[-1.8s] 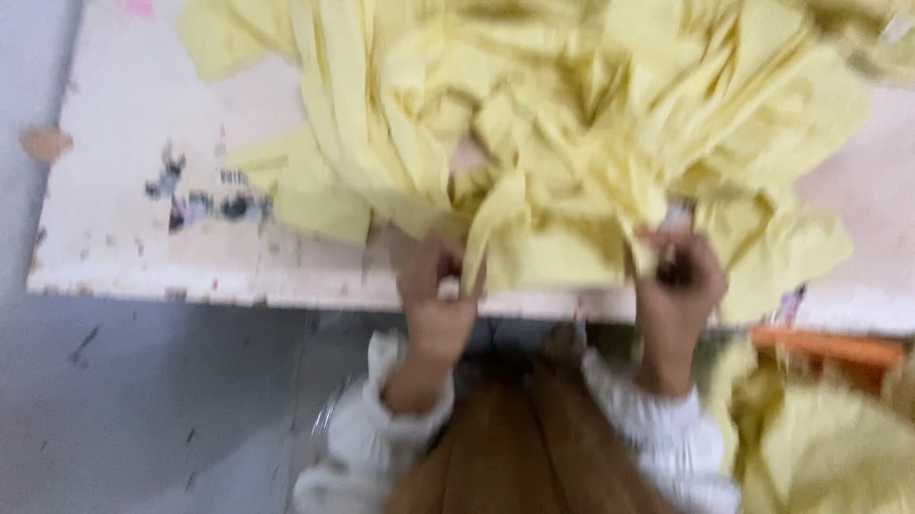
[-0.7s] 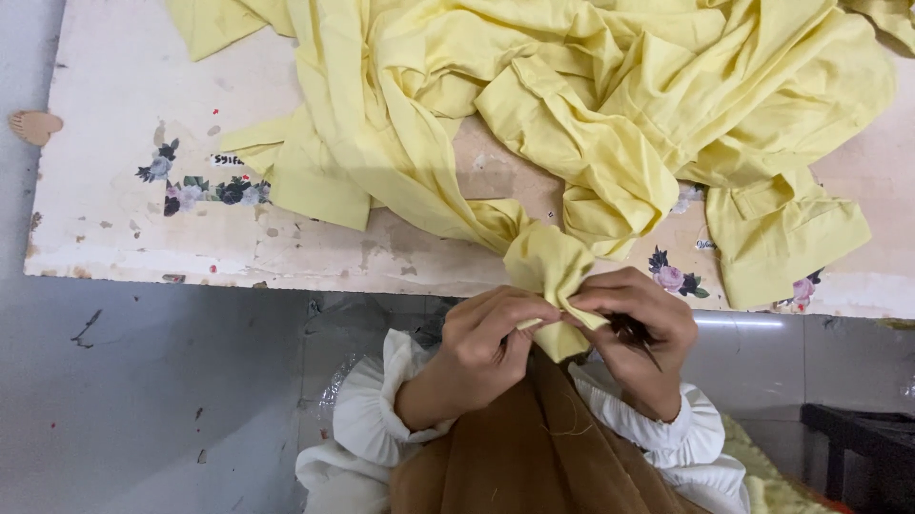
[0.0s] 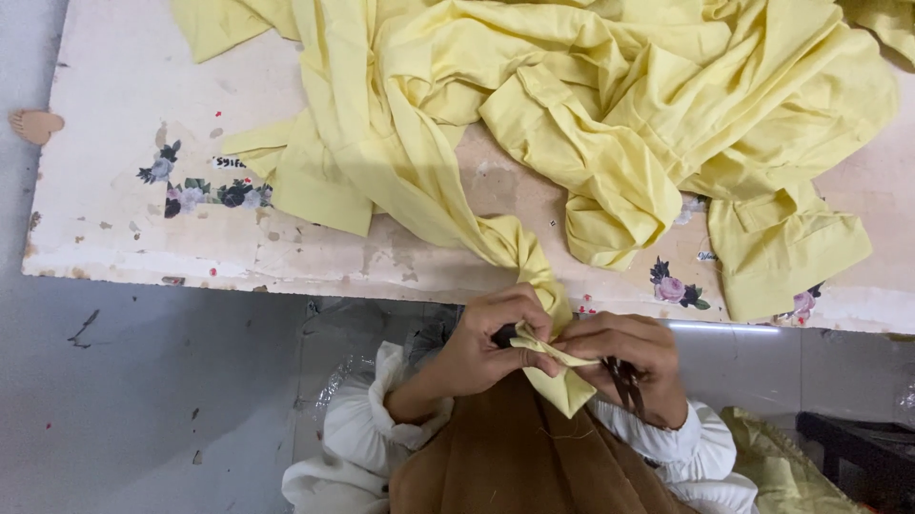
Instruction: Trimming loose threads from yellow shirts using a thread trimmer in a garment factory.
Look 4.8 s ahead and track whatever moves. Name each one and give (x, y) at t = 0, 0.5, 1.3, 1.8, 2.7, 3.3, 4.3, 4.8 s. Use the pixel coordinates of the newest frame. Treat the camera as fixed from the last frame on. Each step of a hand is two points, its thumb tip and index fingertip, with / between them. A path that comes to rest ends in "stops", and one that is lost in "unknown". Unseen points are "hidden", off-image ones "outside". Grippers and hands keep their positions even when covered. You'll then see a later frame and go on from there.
yellow long-sleeved shirt: (572, 126) (566, 126) (565, 134) (558, 133) (559, 131) (559, 132) (577, 80) (645, 73)
small dark thread trimmer: (625, 381) (639, 373) (690, 344) (664, 309) (656, 289) (738, 274) (871, 264) hidden
left hand: (564, 368)/(546, 347) (587, 357)/(587, 331) (576, 323)/(569, 283) (509, 269)/(517, 312) (542, 282)/(535, 318) (515, 282)/(512, 324) (454, 165)/(398, 88) outside
right hand: (563, 359)/(562, 355) (597, 339)/(605, 320) (634, 305)/(645, 296) (612, 276)/(605, 287) (624, 249)/(617, 245) (692, 233)/(686, 228) (848, 224)/(911, 193) unknown

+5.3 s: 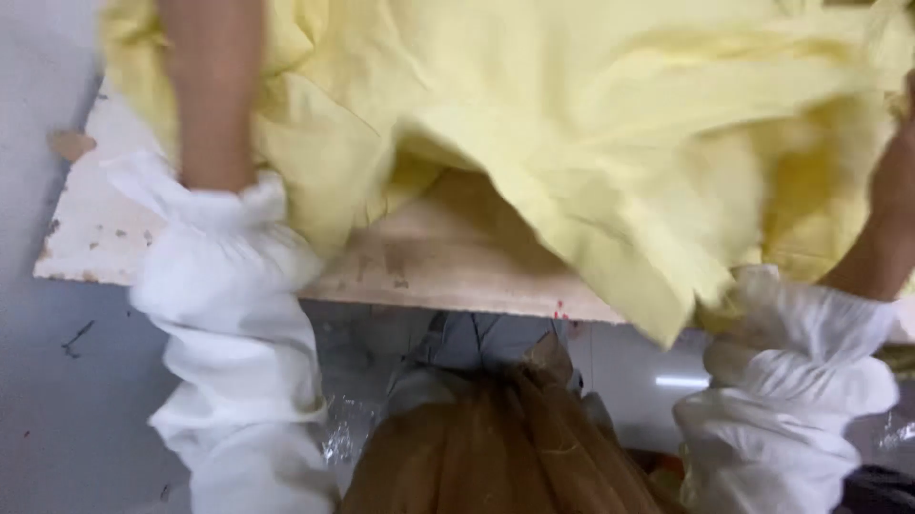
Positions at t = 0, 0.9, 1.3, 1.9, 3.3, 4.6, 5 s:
yellow long-sleeved shirt: (553, 146) (499, 191) (501, 188) (491, 198) (484, 197) (488, 209) (483, 206)
small dark thread trimmer: hidden (620, 386) (643, 354) hidden (592, 358) (612, 371) (686, 343)

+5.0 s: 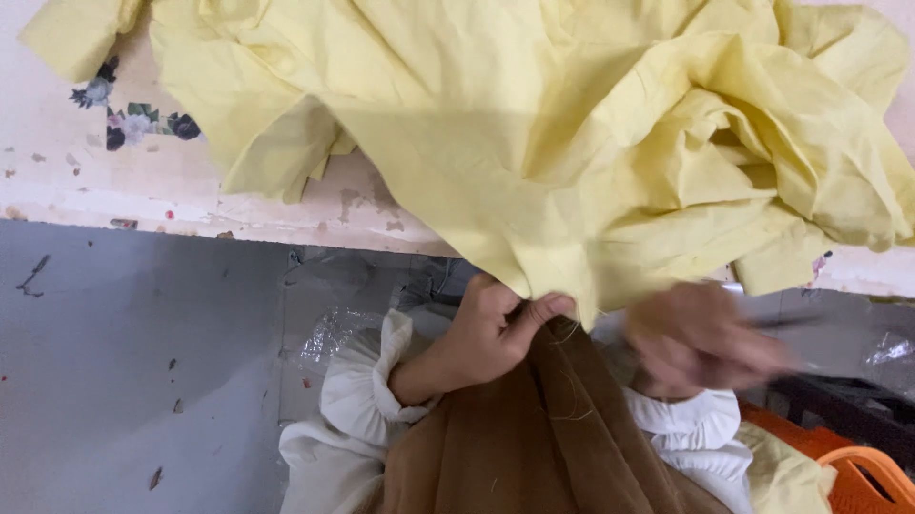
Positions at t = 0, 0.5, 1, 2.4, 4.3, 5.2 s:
yellow long-sleeved shirt: (493, 117) (484, 118) (488, 120) (485, 32) (496, 65) (495, 76)
small dark thread trimmer: (765, 326) (642, 299) hidden (701, 205) (681, 244) (663, 216)
left hand: (568, 294)/(568, 299) (561, 299)/(572, 290) (557, 293)/(565, 292) (554, 117)/(548, 64) (568, 254)/(586, 233) (562, 261)/(580, 246)
right hand: (689, 369)/(676, 366) (611, 304)/(606, 279) (621, 349)/(633, 298) (680, 175)/(639, 195) (616, 224)/(623, 210) (633, 211)/(644, 207)

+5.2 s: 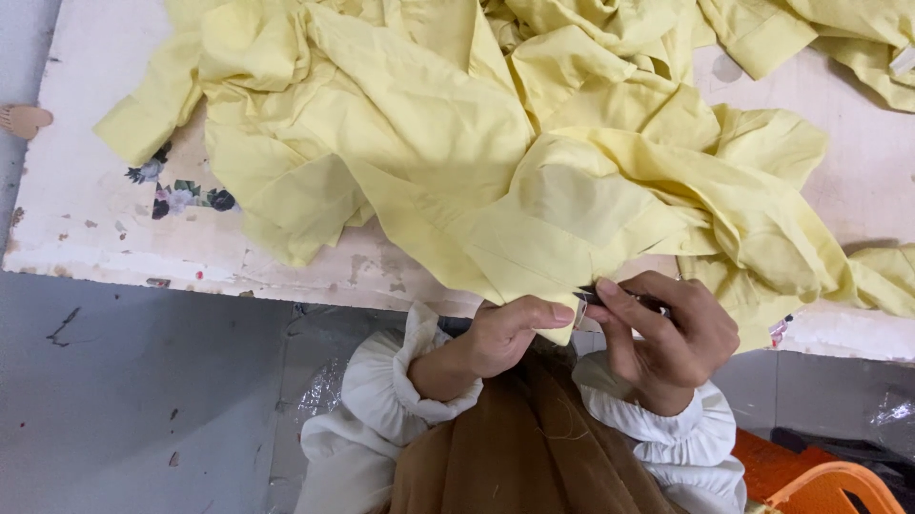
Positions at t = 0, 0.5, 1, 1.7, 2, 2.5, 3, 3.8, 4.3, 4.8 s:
small dark thread trimmer: (615, 298) (756, 433) (735, 334) (630, 296) (667, 310) (611, 278) (585, 317) (569, 280) (597, 332) (656, 256)
left hand: (544, 327)/(560, 315) (547, 323)/(564, 317) (547, 326)/(572, 314) (561, 302)/(568, 274) (553, 297)/(517, 328) (557, 299)/(517, 331) (561, 303)/(555, 319) (538, 286)/(532, 283) (542, 279)/(528, 285) (485, 253)/(486, 248)
right hand: (591, 294)/(600, 291) (685, 374)/(695, 368) (691, 295)/(682, 298) (593, 272)/(590, 278) (632, 330)/(652, 295) (609, 277)/(630, 275) (546, 285)/(562, 280) (557, 289)/(574, 274) (568, 340)/(592, 304) (631, 222)/(630, 224)

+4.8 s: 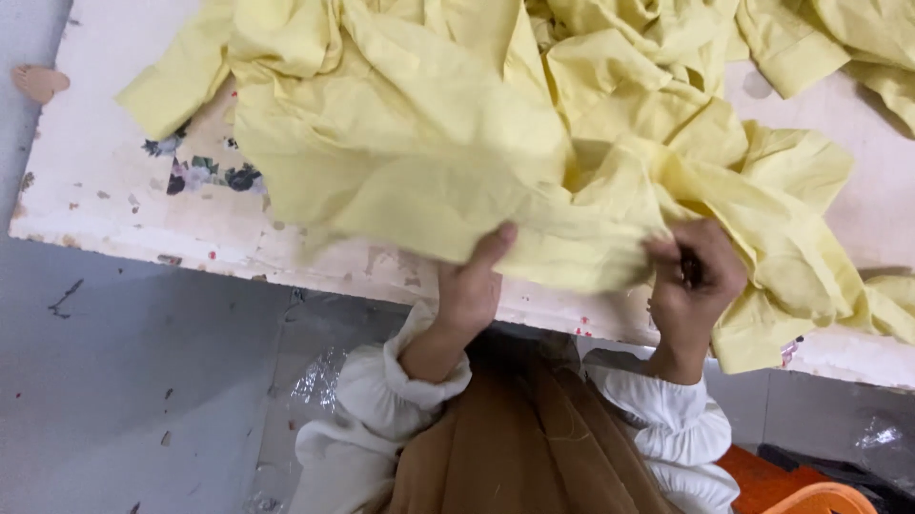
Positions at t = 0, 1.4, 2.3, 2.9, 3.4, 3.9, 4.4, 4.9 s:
small dark thread trimmer: (689, 267) (589, 305) (620, 271) (578, 278) (636, 347) (564, 288) (564, 304) (681, 389)
left hand: (506, 251)/(509, 247) (522, 285)/(542, 277) (513, 285)/(514, 243) (529, 314)/(521, 254) (524, 330)/(527, 313) (546, 326)/(549, 293) (505, 354)/(512, 312) (481, 305)/(501, 254)
right hand: (666, 230)/(665, 233) (551, 260)/(560, 263) (593, 288)/(644, 244) (556, 276)/(571, 266) (602, 348)/(603, 311) (553, 293)/(567, 273) (548, 315)/(577, 268) (715, 332)/(705, 333)

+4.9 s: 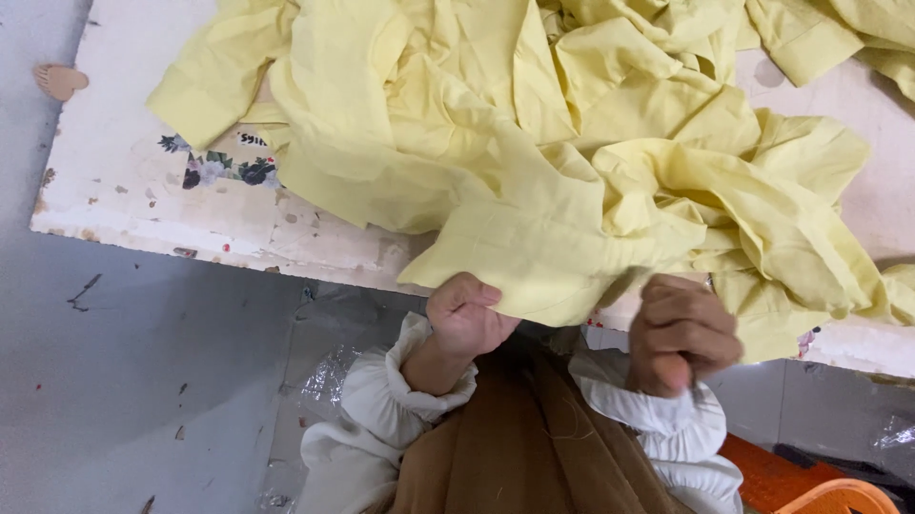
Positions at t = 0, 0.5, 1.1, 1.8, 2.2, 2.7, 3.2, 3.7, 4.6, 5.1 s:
small dark thread trimmer: (692, 378) (616, 279) (663, 378) (652, 317) (650, 305) (639, 306) (595, 266) (614, 268) (668, 313) (556, 277)
left hand: (490, 299)/(509, 248) (484, 296)/(507, 246) (492, 313)/(498, 287) (496, 284)/(495, 239) (499, 272)/(479, 222) (524, 287)/(502, 264) (485, 285)/(475, 238) (498, 290)/(496, 254) (503, 303)/(509, 263) (505, 294)/(511, 242)
right hand: (725, 320)/(716, 323) (604, 284)/(620, 270) (622, 389)/(624, 335) (595, 309)/(605, 274) (604, 249)/(603, 259) (580, 286)/(579, 302) (578, 277)/(598, 243) (586, 280)/(605, 245) (612, 304)/(624, 289) (539, 282)/(557, 270)

